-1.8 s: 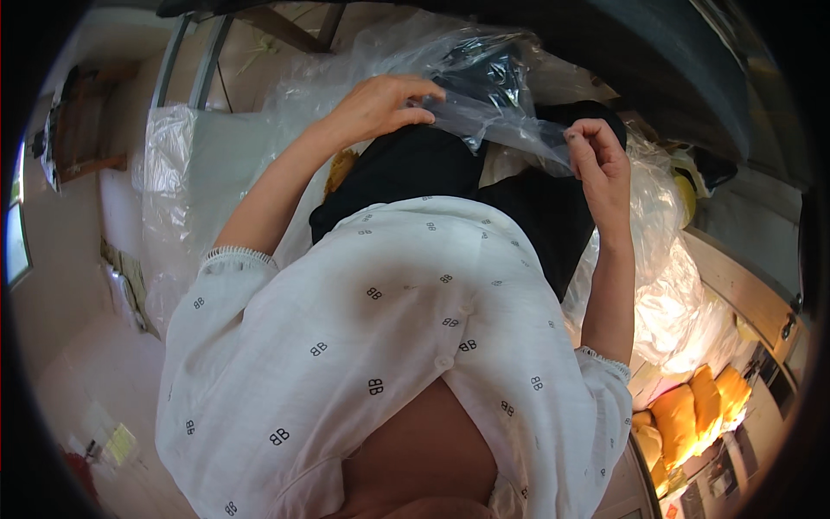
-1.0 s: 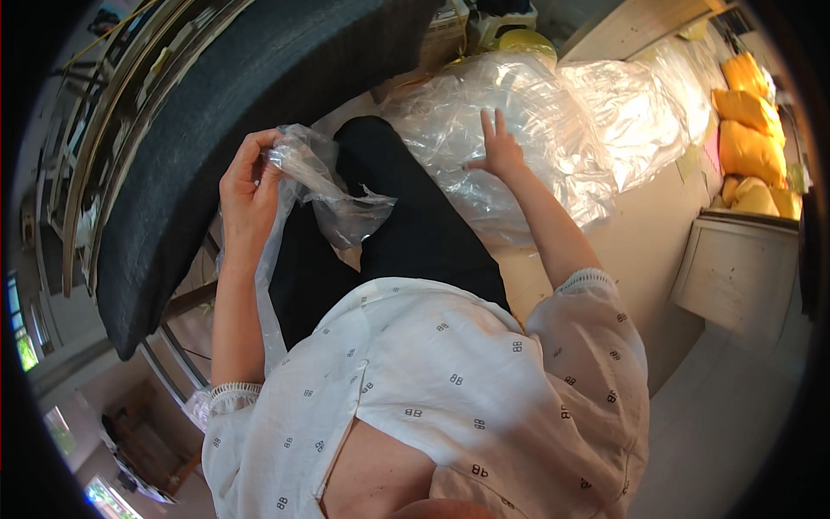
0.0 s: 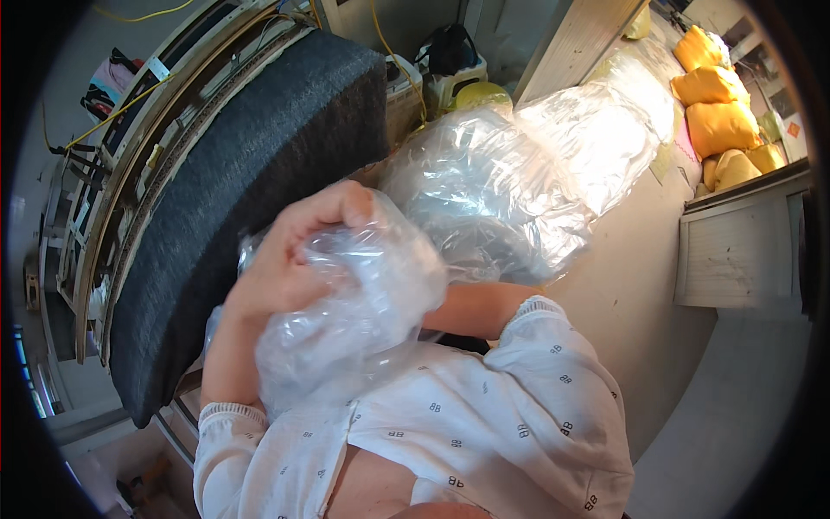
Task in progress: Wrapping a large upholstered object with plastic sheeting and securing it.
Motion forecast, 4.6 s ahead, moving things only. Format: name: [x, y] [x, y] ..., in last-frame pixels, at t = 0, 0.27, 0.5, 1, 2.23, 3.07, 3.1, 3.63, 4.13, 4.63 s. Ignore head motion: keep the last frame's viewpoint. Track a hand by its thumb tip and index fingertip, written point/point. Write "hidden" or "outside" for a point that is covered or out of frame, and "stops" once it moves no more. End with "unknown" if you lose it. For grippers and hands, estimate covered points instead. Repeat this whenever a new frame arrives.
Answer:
crumpled clear plastic sheet: [357, 298] [297, 196] [307, 190] [330, 225] [383, 218] [381, 231] [372, 245] [368, 226] [362, 189] [369, 185]
left hand: [346, 290]/[356, 233] [179, 163]/[195, 144] [205, 150]/[222, 131] [285, 151]/[304, 129] [303, 269]/[304, 240] [231, 208]/[227, 181] [247, 203]/[245, 179] [192, 173]/[183, 162] [225, 249]/[228, 223] [264, 283]/[264, 264]
right hand: [344, 302]/[315, 277] [255, 275]/[236, 258] [290, 74]/[262, 77] [369, 159]/[365, 142] [430, 141]/[431, 108] [425, 145]/[420, 141] [419, 132]/[415, 128] [434, 149]/[428, 142] [466, 124]/[460, 114] [410, 131]/[411, 117]

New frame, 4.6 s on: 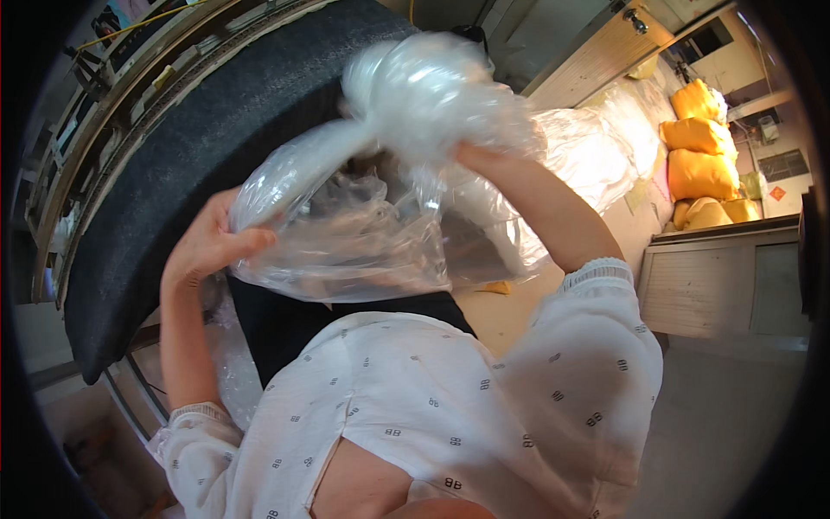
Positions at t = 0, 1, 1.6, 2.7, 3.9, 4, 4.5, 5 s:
crumpled clear plastic sheet: [383, 149] [367, 94] [421, 120] [371, 195] [349, 324] [340, 315] [321, 308] [719, 180]
left hand: [265, 224]/[267, 205] [299, 182]/[296, 168] [288, 253]/[283, 257] [131, 249]/[123, 218] [318, 321]/[330, 309] [300, 331]/[304, 320] [324, 264]/[317, 266] [179, 215]/[186, 210]
right hand: [423, 111]/[426, 97] [406, 113]/[416, 99] [445, 109]/[453, 89] [432, 165]/[437, 141] [351, 337]/[333, 337] [358, 322]/[340, 323] [331, 325]/[317, 274] [720, 219]/[714, 230]

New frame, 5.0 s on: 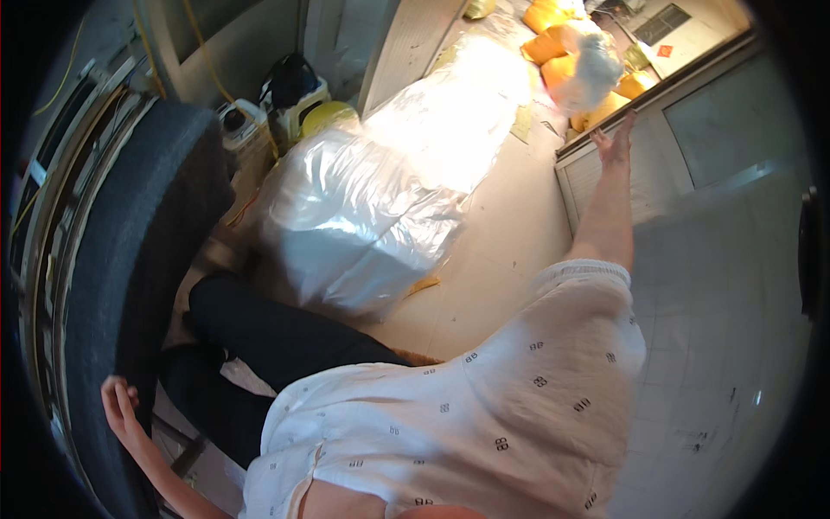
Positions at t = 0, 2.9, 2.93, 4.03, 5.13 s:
small pale yellow pad: hidden [46, 291] [47, 284] [47, 369] hidden
left hand: [118, 381]/[121, 372] [105, 484]/[108, 482] [105, 483]/[109, 483] [100, 471]/[104, 472] [96, 470]/[101, 470]
right hand: [608, 109]/[608, 122] [66, 243]/[67, 231] [69, 243]/[69, 231] [55, 309]/[53, 299] [52, 388]/[50, 384]

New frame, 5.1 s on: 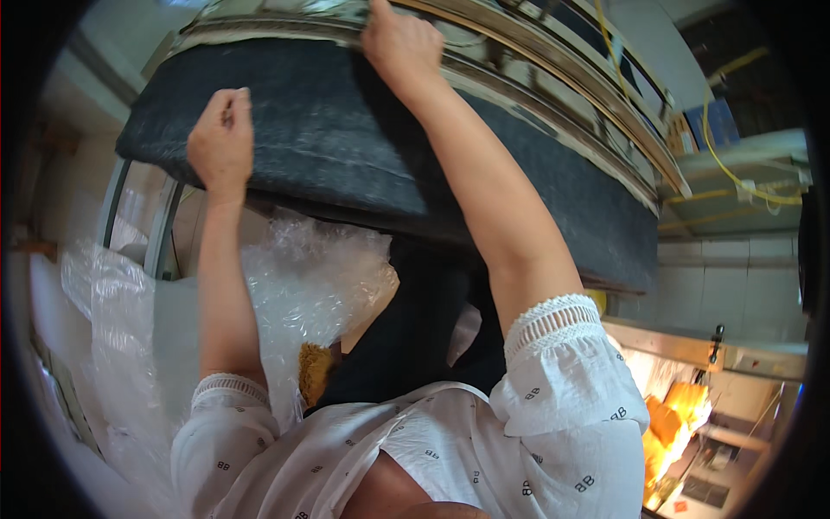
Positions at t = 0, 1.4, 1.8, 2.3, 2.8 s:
small pale yellow pad: hidden [636, 177] [612, 156] [561, 98] hidden
left hand: [242, 91]/[240, 100] [210, 103]/[206, 102] [217, 101]/[210, 101] [225, 101]/[218, 103] [195, 100]/[190, 88]
right hand: [376, 25]/[380, 20] [640, 177]/[639, 182] [619, 162]/[621, 164] [571, 105]/[576, 97] [550, 320]/[550, 321]

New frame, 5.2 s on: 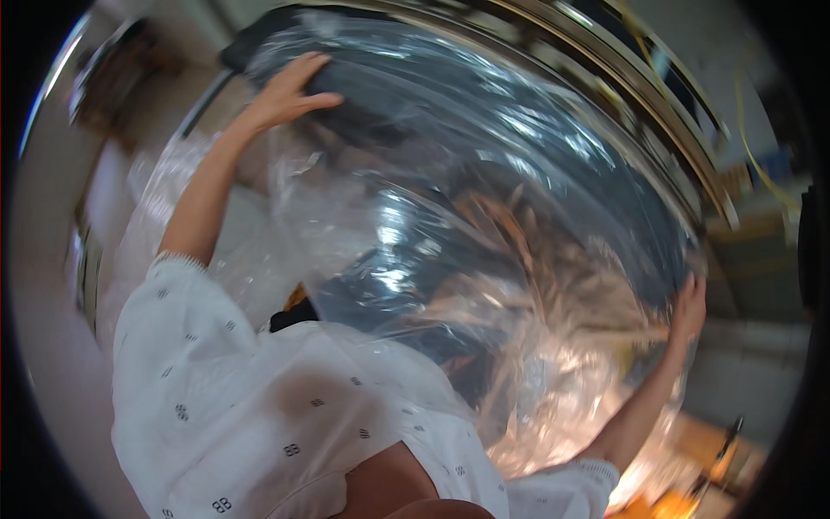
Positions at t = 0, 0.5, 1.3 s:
large clear plastic sheet: [467, 234] [455, 197] [457, 191]
left hand: [328, 95]/[319, 56] [321, 44]/[318, 21] [335, 37]/[320, 18]
right hand: [686, 273]/[688, 272] [689, 299]/[697, 292] [689, 264]/[701, 260]

